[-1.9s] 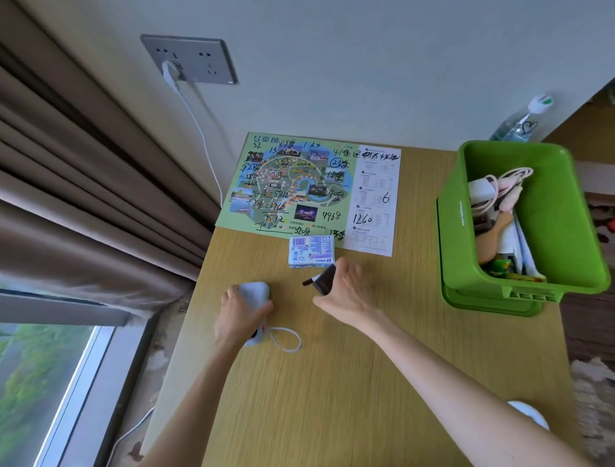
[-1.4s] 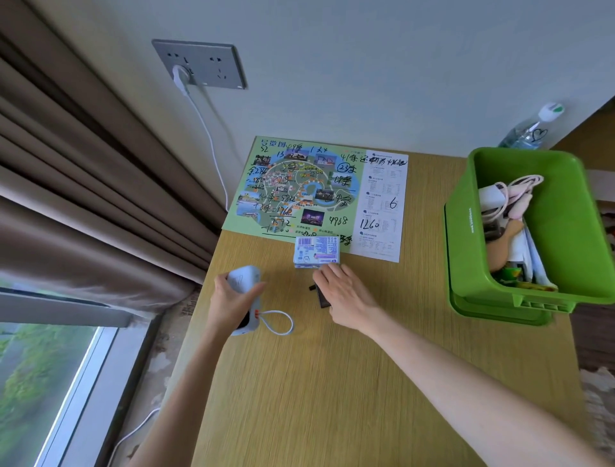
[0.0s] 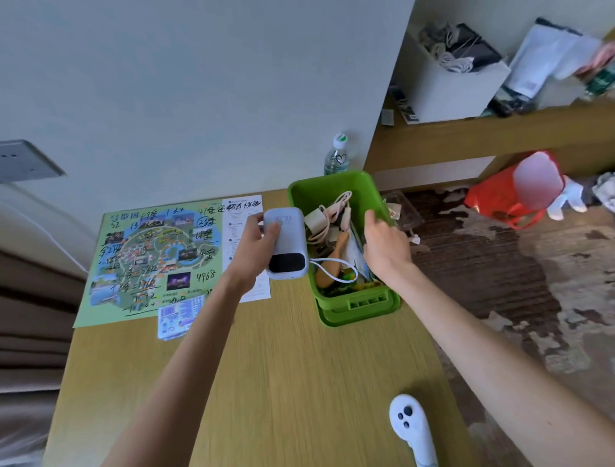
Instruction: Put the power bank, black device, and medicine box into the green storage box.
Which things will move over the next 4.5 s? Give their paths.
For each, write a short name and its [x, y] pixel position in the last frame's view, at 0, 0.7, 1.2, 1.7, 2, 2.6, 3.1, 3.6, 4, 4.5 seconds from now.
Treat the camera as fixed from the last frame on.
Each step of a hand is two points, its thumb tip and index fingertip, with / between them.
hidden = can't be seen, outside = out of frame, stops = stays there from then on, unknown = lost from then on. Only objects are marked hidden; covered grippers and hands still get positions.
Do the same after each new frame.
pale blue power bank: [285, 243] [356, 248] [361, 251] [355, 254] stops
white and purple medicine box: [180, 317] [180, 317] [180, 317] [180, 317] [194, 321] [180, 333] [223, 273] [342, 218] [368, 234] [362, 239]
white pen with black cap: [206, 339] [206, 339] [206, 339] [206, 339] [212, 338] [216, 378] [289, 266] [377, 266] [255, 311] [255, 311]
left hand: [275, 220]/[268, 214] [352, 230]/[338, 220] [347, 229]/[343, 227] [196, 302]/[194, 282] [184, 340]/[188, 303] [184, 354]/[165, 327] [229, 279]/[209, 264] [349, 234]/[343, 212] [375, 237]/[365, 217] [312, 250]/[302, 239]
right hand: [376, 242]/[373, 213] [396, 252]/[399, 227] [392, 256]/[399, 227] [277, 288]/[270, 273] [218, 327]/[217, 317] [213, 372]/[218, 362] [290, 273]/[295, 271] [377, 249]/[385, 247] [402, 265]/[408, 244] [345, 238]/[398, 219]

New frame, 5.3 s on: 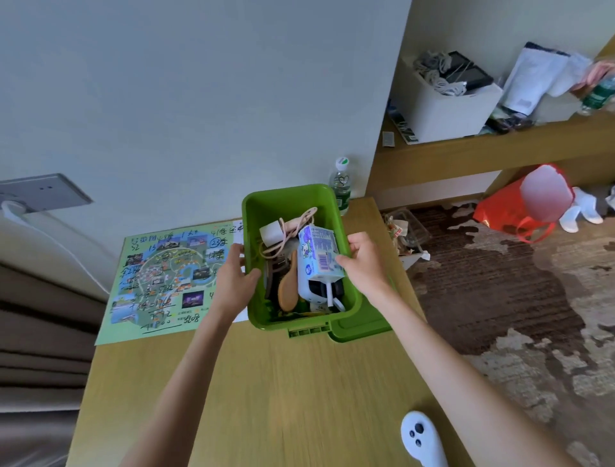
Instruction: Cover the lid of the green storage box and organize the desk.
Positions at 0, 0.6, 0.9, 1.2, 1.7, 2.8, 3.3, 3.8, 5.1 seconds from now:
green storage box: [299, 260] [227, 296] [225, 296] [226, 298] [226, 299] [195, 391] [195, 391] [195, 391] [217, 399]
green box lid: [363, 323] [363, 323] [363, 323] [352, 284] [349, 281] [237, 263] [222, 298] [218, 299] [239, 309]
left hand: [253, 271]/[253, 255] [190, 309]/[186, 298] [192, 304]/[173, 284] [189, 305]/[175, 282] [188, 306]/[175, 284] [197, 280]/[199, 271] [182, 303]/[174, 286] [180, 307]/[174, 291] [196, 299]/[166, 279]
right hand: [336, 254]/[344, 243] [269, 288]/[275, 276] [282, 273]/[284, 277] [319, 328]/[334, 323] [319, 320]/[324, 316] [311, 266]/[296, 266] [283, 313]/[291, 324] [276, 308]/[286, 317] [304, 313]/[319, 321]

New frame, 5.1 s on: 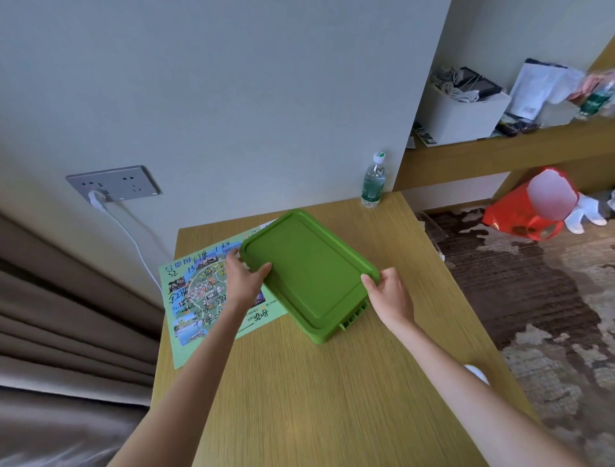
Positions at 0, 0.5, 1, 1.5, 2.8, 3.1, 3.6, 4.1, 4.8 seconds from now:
green storage box: [322, 318] [312, 288] [309, 359] [312, 373] [314, 372] [313, 376] [269, 337] [227, 286] [224, 262]
green box lid: [308, 271] [313, 273] [310, 304] [310, 311] [307, 312] [307, 313] [268, 281] [227, 257] [235, 241]
left hand: [268, 264]/[239, 250] [258, 232]/[256, 245] [245, 293]/[232, 317] [242, 307]/[232, 310] [243, 300]/[239, 309] [242, 301]/[243, 318] [196, 278]/[195, 301] [160, 267]/[165, 288] [177, 236]/[179, 254]
right hand: [364, 274]/[377, 281] [377, 271]/[374, 282] [366, 267]/[374, 279] [359, 275]/[366, 256] [365, 295]/[374, 299] [367, 293]/[373, 303] [329, 255]/[335, 268] [275, 225]/[277, 232] [283, 225]/[290, 229]

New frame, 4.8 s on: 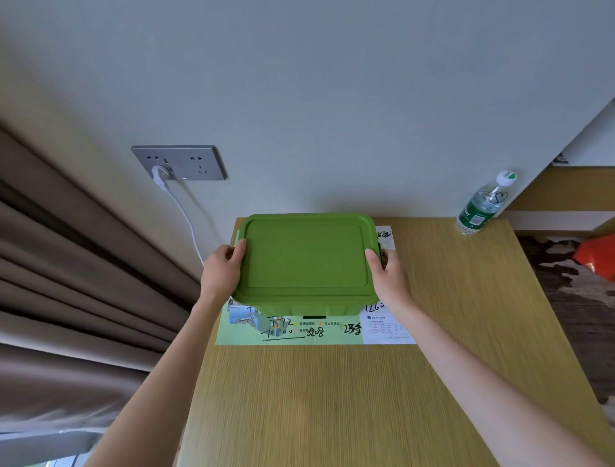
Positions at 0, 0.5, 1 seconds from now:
green storage box: [306, 306] [302, 293] [288, 268]
green box lid: [306, 257] [302, 245] [288, 222]
left hand: [241, 239]/[240, 259] [241, 226]/[238, 251] [229, 206]/[223, 230]
right hand: [369, 249]/[372, 253] [363, 238]/[367, 243] [348, 214]/[353, 224]

